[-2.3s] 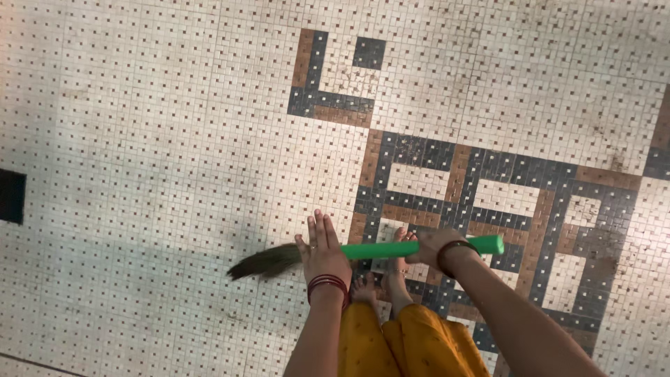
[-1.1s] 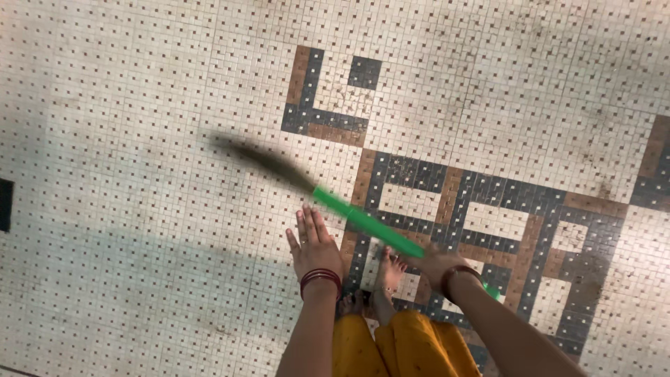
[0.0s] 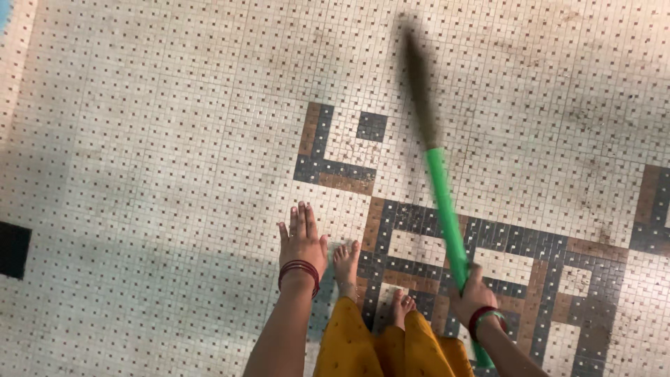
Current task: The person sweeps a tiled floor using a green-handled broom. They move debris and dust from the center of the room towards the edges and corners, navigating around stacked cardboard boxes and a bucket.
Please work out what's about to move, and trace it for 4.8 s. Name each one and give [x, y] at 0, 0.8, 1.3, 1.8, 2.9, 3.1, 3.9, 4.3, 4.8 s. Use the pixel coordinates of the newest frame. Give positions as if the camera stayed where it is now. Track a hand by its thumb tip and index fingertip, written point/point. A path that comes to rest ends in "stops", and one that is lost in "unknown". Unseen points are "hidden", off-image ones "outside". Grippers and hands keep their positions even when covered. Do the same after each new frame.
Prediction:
green-handled grass broom: [442, 194] [476, 218] [404, 178] [402, 166] [383, 164] [455, 119] [386, 170] [408, 88] [531, 38]
left hand: [323, 237]/[307, 206] [289, 212]/[279, 186] [315, 203]/[305, 174] [327, 179]/[316, 151] [336, 151]/[320, 128] [347, 154]/[333, 128] [352, 137]/[338, 112] [349, 110]/[333, 85] [319, 92]/[306, 68]
right hand: [456, 288]/[473, 265] [467, 280]/[459, 280] [437, 273]/[446, 262] [461, 236]/[433, 215] [419, 184]/[437, 188] [486, 187]/[466, 165] [446, 196]/[449, 181] [471, 150]/[442, 134] [476, 113]/[493, 94]

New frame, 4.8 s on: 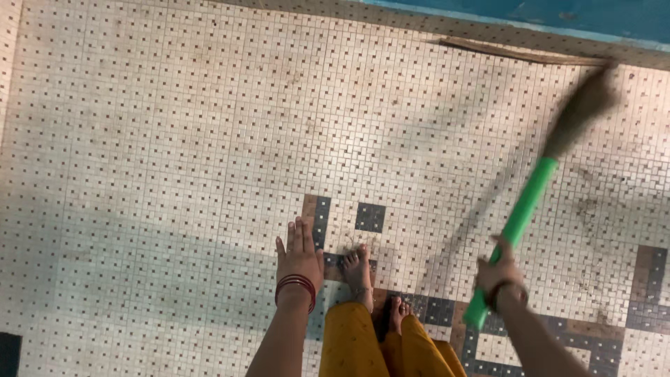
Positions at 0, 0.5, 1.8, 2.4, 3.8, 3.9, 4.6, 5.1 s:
green-handled grass broom: [532, 192] [346, 255] [478, 190] [554, 214] [469, 167] [466, 172] [364, 262] [330, 182]
left hand: [320, 250]/[304, 220] [310, 226]/[294, 199] [352, 208]/[342, 178] [418, 185]/[408, 158] [408, 198]/[394, 174] [424, 188]/[407, 165] [357, 234]/[336, 212] [318, 247]/[299, 221]
right hand: [479, 263]/[496, 238] [398, 263]/[409, 250] [477, 267]/[479, 246] [536, 275]/[541, 258] [495, 249]/[487, 222] [502, 261]/[486, 234] [429, 281]/[400, 276] [369, 236]/[351, 217]

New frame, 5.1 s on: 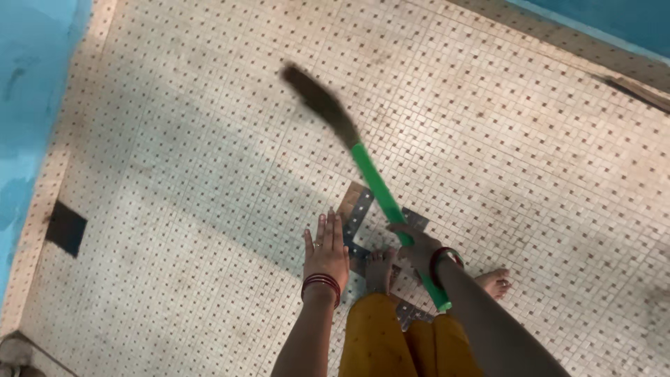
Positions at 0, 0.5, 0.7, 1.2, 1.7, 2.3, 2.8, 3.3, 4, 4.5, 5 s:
green-handled grass broom: [378, 185] [576, 208] [629, 254] [616, 259] [658, 269] [634, 248] [615, 233] [639, 234] outside outside outside
long thin wooden stick: [644, 95] [644, 95] [644, 95] [644, 95] [644, 95] [644, 95] [664, 119] outside outside outside outside
left hand: [346, 247]/[336, 216] [434, 230]/[430, 197] [485, 231]/[485, 197] [597, 211]/[597, 177] [653, 129]/[663, 105] [666, 118]/outside [636, 113]/[644, 94] [657, 124]/[653, 113] outside outside outside
right hand: [400, 252]/[388, 226] [560, 295]/[561, 264] [605, 343]/[608, 311] [624, 357]/[633, 356] outside outside outside outside outside unknown

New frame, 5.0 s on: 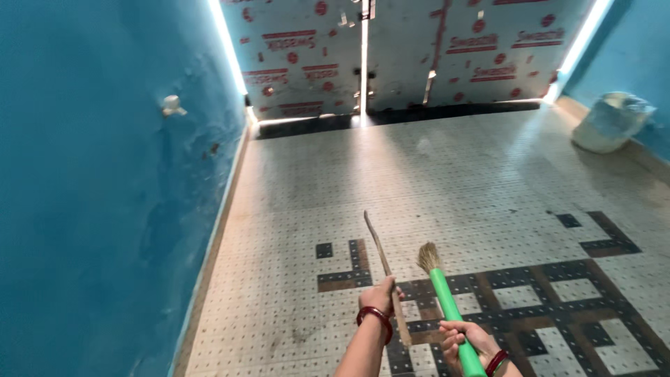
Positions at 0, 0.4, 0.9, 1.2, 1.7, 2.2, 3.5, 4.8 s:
green-handled grass broom: [444, 294] [554, 287] outside outside outside outside outside outside
long thin wooden stick: [387, 272] [488, 260] [621, 246] outside outside outside outside outside
left hand: [392, 278]/[396, 288] [491, 262]/[493, 279] [622, 252]/[610, 263] outside outside outside outside outside
right hand: [446, 322]/[446, 328] [558, 315]/[555, 321] outside outside outside outside outside outside

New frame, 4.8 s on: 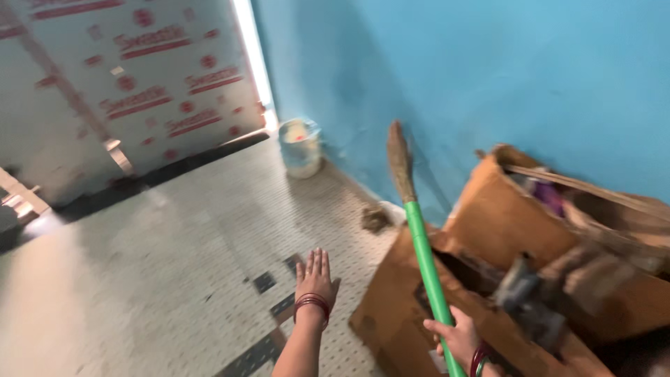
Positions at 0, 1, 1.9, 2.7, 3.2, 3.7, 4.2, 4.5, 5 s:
green-handled grass broom: [423, 249] [145, 368] outside outside outside outside hidden hidden hidden
left hand: [339, 279]/[324, 250] outside outside unknown
right hand: [426, 322]/[434, 319] outside outside outside outside outside unknown

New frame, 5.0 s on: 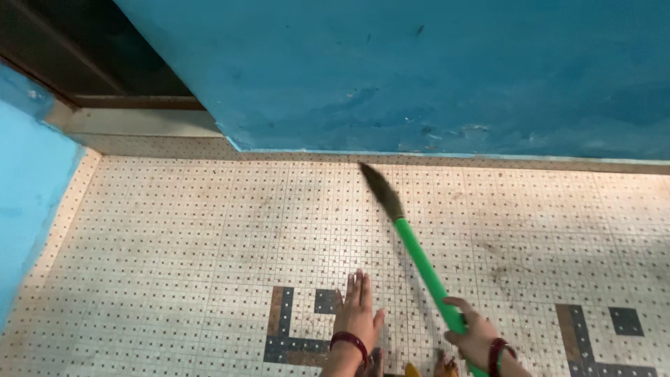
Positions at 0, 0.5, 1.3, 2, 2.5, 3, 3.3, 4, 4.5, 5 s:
green-handled grass broom: [419, 257] [350, 278] [461, 236] [481, 269] [432, 289] [559, 276] [449, 305] [520, 301] [465, 306] [419, 338]
left hand: [383, 311]/[364, 275] [378, 318]/[352, 295] [382, 292]/[364, 269] [423, 305]/[404, 280] [432, 316]/[413, 289] [454, 321]/[436, 291] [460, 319]/[443, 290] [443, 307]/[433, 276] [416, 309]/[407, 278] [393, 316]/[389, 284]
right hand: [445, 334]/[447, 301] [384, 309]/[381, 311] [478, 272]/[473, 277] [500, 356]/[493, 341] [480, 324]/[493, 327] [537, 335]/[540, 313] outside [522, 367]/[523, 357] outside outside/[451, 376]

